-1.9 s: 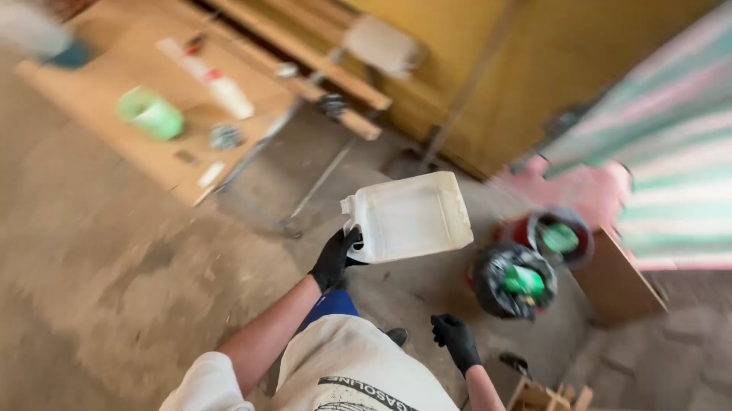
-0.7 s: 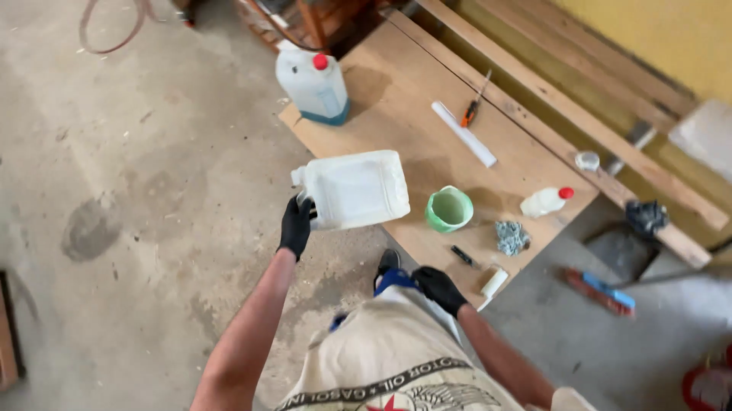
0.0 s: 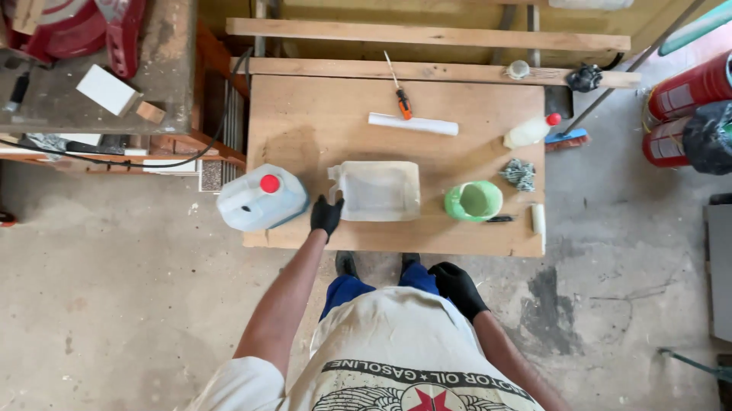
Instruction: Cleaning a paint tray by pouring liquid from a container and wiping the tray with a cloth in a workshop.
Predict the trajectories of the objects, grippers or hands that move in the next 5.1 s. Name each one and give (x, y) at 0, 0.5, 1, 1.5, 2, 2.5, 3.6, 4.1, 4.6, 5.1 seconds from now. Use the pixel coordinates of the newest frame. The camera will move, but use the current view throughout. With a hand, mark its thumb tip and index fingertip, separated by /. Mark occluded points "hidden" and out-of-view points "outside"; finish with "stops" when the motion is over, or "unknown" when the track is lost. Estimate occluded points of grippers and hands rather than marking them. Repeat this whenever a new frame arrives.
large translucent jug of blue liquid: (262, 199) (272, 195) (275, 232) (316, 262) (326, 258) (328, 253) stops
red jug cap: (269, 183) (269, 183) (294, 223) (360, 238) (394, 211) (373, 244) (374, 241) (374, 240) (376, 236) (378, 233)
left hand: (344, 197)/(324, 195) (242, 201)/(237, 188) (254, 222)/(271, 206) (316, 233)/(337, 224) (333, 224)/(351, 218) (340, 212)/(349, 204) (345, 204)/(351, 196) (346, 201)/(353, 194) stops
right hand: (441, 265)/(437, 268) (312, 229)/(313, 224) (285, 229)/(286, 217) (353, 259)/(350, 213) (401, 203)/(398, 193) (382, 235)/(372, 238) (383, 228)/(372, 235) (385, 226)/(368, 232) (386, 221)/(370, 229) (386, 220)/(371, 228)

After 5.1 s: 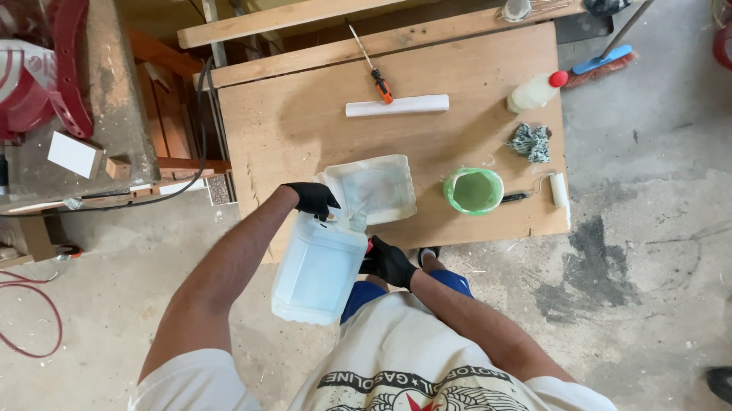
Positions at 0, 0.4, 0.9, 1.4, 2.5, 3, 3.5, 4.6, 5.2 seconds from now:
white cut-open canister tray: (369, 191) (369, 191) (369, 191) (369, 191) (369, 191) (369, 191) (359, 188) stops
large translucent jug of blue liquid: (319, 269) (317, 260) (270, 251) (257, 213) (246, 226) stops
red jug cap: (369, 245) (367, 237) (350, 237) (246, 216) (238, 220) stops
small white paint roller with black handle: (557, 190) (557, 190) (557, 190) (557, 190) (557, 190) (558, 186) (602, 164) (367, 186) (363, 180)
left hand: (328, 213)/(338, 202) (316, 216)/(327, 202) (236, 255)/(243, 229) (239, 227)/(228, 215) (239, 263)/(224, 251) (330, 245)/(326, 237) (331, 195)/(313, 193) (321, 193)/(316, 196) (323, 193)/(320, 196)
right hand: (372, 235)/(357, 246) (371, 228)/(358, 240) (346, 248)/(343, 235) (241, 233)/(227, 230) (484, 238)/(486, 244) (516, 185)/(524, 198) (582, 193)/(591, 198) (372, 205)/(372, 197) (367, 198)/(368, 192)

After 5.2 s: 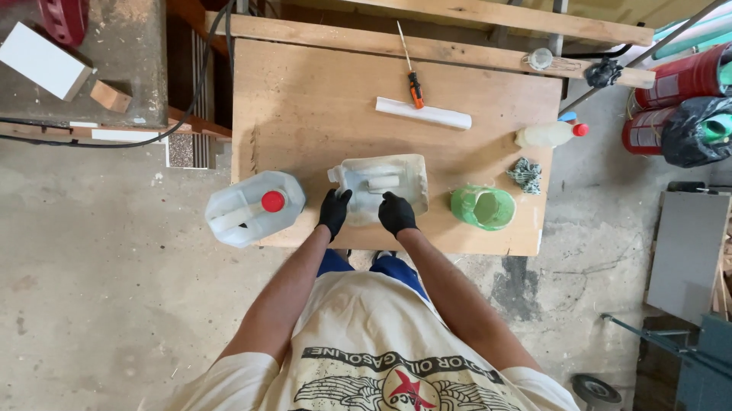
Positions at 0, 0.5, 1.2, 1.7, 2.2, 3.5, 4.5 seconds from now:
right hand: (385, 201)/(384, 195) (383, 195)/(382, 192) (381, 195)/(381, 191) (380, 196)/(380, 191) (383, 212)/(383, 211) (379, 199)/(379, 195) (379, 200)/(377, 197)

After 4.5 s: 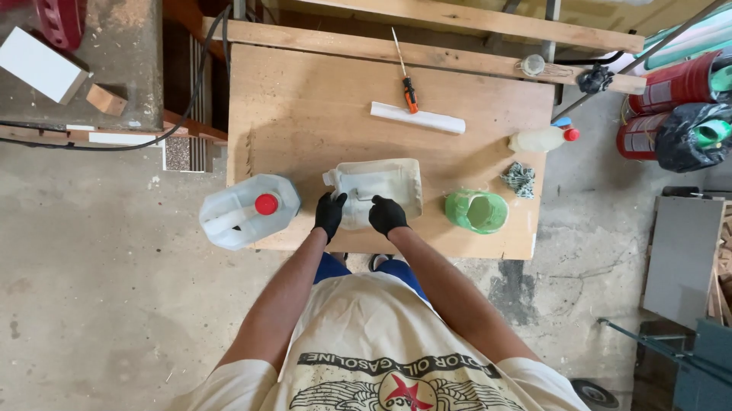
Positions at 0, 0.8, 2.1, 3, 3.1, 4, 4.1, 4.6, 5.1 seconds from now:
small white paint roller with black handle: (373, 192) (391, 191) (396, 193) (375, 192) (369, 192) (394, 204) (393, 198) (390, 199) (371, 195)
right hand: (374, 204)/(372, 201) (403, 194)/(403, 196) (406, 196)/(407, 196) (390, 196)/(388, 195) (382, 200)/(379, 199) (404, 220)/(403, 219) (402, 218)/(401, 217) (401, 204)/(399, 204) (384, 198)/(383, 197)

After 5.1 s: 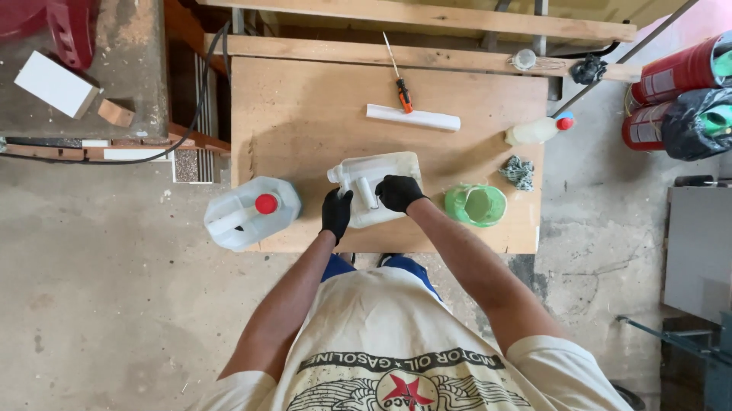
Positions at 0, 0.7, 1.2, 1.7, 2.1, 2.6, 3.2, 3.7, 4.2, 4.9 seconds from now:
small white paint roller with black handle: (368, 193) (384, 189) (365, 192) (365, 193) (407, 188) (391, 187) (374, 190) (376, 204) (369, 191) (371, 196)
right hand: (381, 195)/(380, 194) (395, 190)/(397, 189) (378, 195)/(379, 194) (377, 194)/(377, 194) (417, 194)/(416, 193) (404, 188)/(406, 187) (388, 190)/(390, 193) (389, 213)/(385, 210) (380, 201)/(376, 197) (379, 209)/(375, 205)

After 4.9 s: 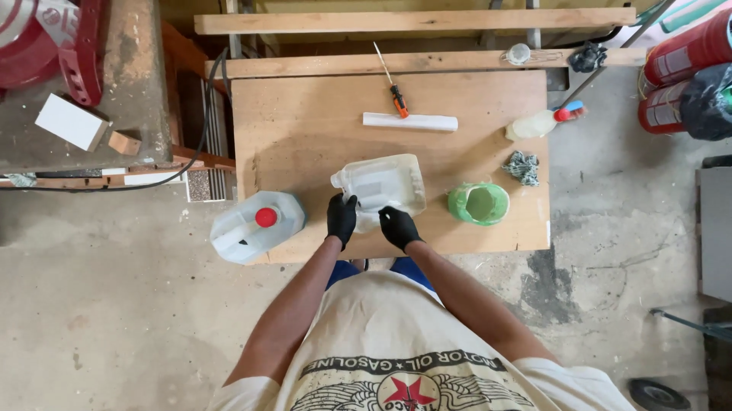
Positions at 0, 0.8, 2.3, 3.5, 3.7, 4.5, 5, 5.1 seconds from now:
small white paint roller with black handle: (374, 202) (371, 199) (394, 187) (374, 184) (377, 204) (372, 188) (375, 175) (377, 178)
right hand: (383, 214)/(379, 211) (380, 209)/(376, 207) (405, 187)/(406, 184) (383, 198)/(382, 198) (388, 216)/(386, 216) (382, 201)/(380, 202) (386, 192)/(384, 191) (386, 197)/(384, 196)

